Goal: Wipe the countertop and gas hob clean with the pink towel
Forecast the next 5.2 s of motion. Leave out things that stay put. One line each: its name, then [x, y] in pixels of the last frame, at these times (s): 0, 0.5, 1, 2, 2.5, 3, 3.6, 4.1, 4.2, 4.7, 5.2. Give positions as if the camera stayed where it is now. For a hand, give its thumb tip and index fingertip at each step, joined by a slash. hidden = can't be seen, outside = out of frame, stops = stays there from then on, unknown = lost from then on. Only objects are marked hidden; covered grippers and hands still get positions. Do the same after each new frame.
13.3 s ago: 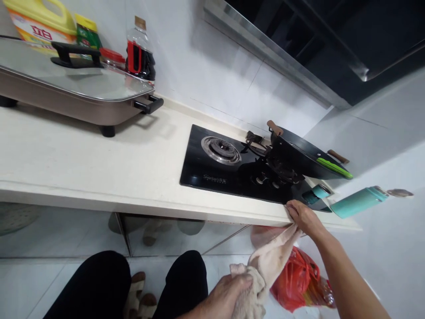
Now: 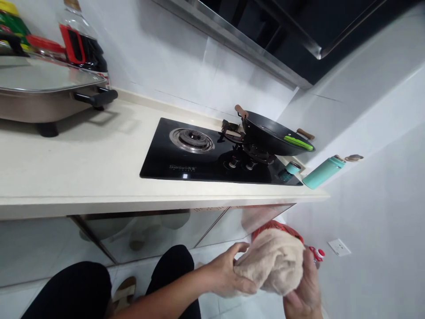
pink towel: [274, 261] [278, 241] [254, 237] [129, 258] [149, 247] [193, 219] [130, 243] [160, 234] [177, 230] [217, 220] [232, 189]
left hand: [255, 293]/[252, 256] [276, 235]/[286, 243] [248, 233]/[249, 245] [134, 250]/[129, 279] [145, 250]/[136, 282] [181, 231]/[187, 251] [134, 252]/[131, 284] [145, 247]/[142, 275] [159, 246]/[161, 263] [196, 260]/[205, 239] [221, 178]/[230, 176]
right hand: [303, 253]/[280, 241] [280, 189]/[277, 194] [263, 191]/[264, 196] [101, 207]/[124, 198] [159, 208]/[159, 206] [185, 165]/[191, 175] [117, 211]/[119, 208] [178, 191]/[181, 197] [202, 191]/[205, 197] [241, 183]/[241, 189] [246, 176]/[242, 179]

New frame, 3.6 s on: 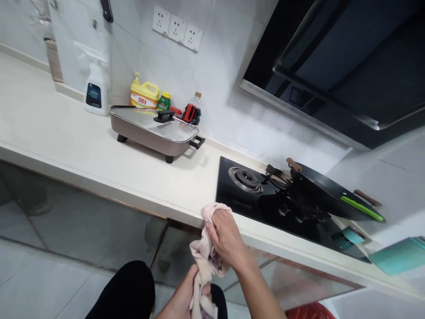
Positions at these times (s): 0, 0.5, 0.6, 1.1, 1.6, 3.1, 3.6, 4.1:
pink towel: [207, 253] [226, 254] [238, 256] [274, 262] [287, 234] [280, 194] [276, 195] [268, 192]
left hand: [197, 263]/[200, 291] [208, 262]/[208, 287] [223, 265]/[222, 283] [271, 290]/[270, 275] [279, 220]/[287, 220] [206, 207]/[212, 197] [208, 205]/[211, 197] [210, 204]/[211, 199]
right hand: [210, 222]/[208, 220] [245, 220]/[244, 226] [262, 227]/[262, 234] [296, 230]/[294, 237] [302, 225]/[295, 227] [278, 194]/[279, 194] [271, 188]/[278, 190] [263, 189]/[268, 190]

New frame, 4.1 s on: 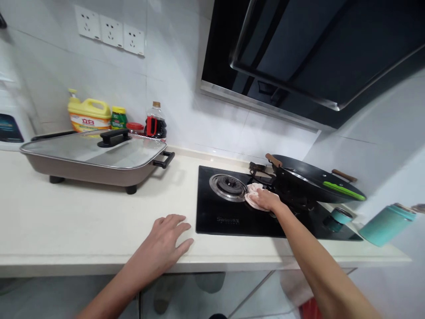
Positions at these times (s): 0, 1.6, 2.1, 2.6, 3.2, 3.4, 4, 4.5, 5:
pink towel: [255, 197] [285, 234] [289, 230] [269, 221] [239, 207] [221, 215] [222, 211] [249, 201] [248, 201]
right hand: [249, 195]/[255, 193] [273, 185]/[268, 190] [278, 184]/[276, 191] unknown

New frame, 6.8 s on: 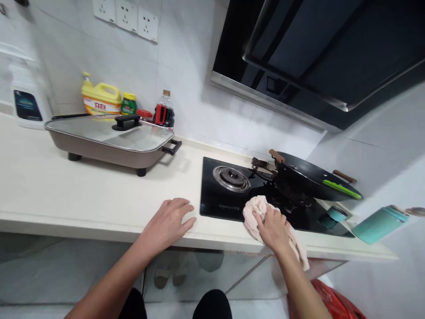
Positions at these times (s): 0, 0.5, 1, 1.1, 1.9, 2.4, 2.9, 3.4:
pink towel: [266, 222] [246, 183] [248, 192] [245, 193] [205, 229] [297, 233] [257, 234] [202, 235]
left hand: [194, 217]/[195, 211] [191, 217]/[192, 211] [191, 217]/[193, 212] [192, 218]/[193, 212] [185, 196]/[185, 197] [192, 203]/[189, 206] [193, 203]/[190, 209] [182, 196]/[184, 205]
right hand: [256, 214]/[267, 206] [251, 175]/[249, 165] [247, 186]/[257, 186] [241, 190]/[252, 187] [210, 231]/[209, 219] [307, 245]/[302, 236] [262, 236]/[265, 233] [212, 232]/[212, 213]

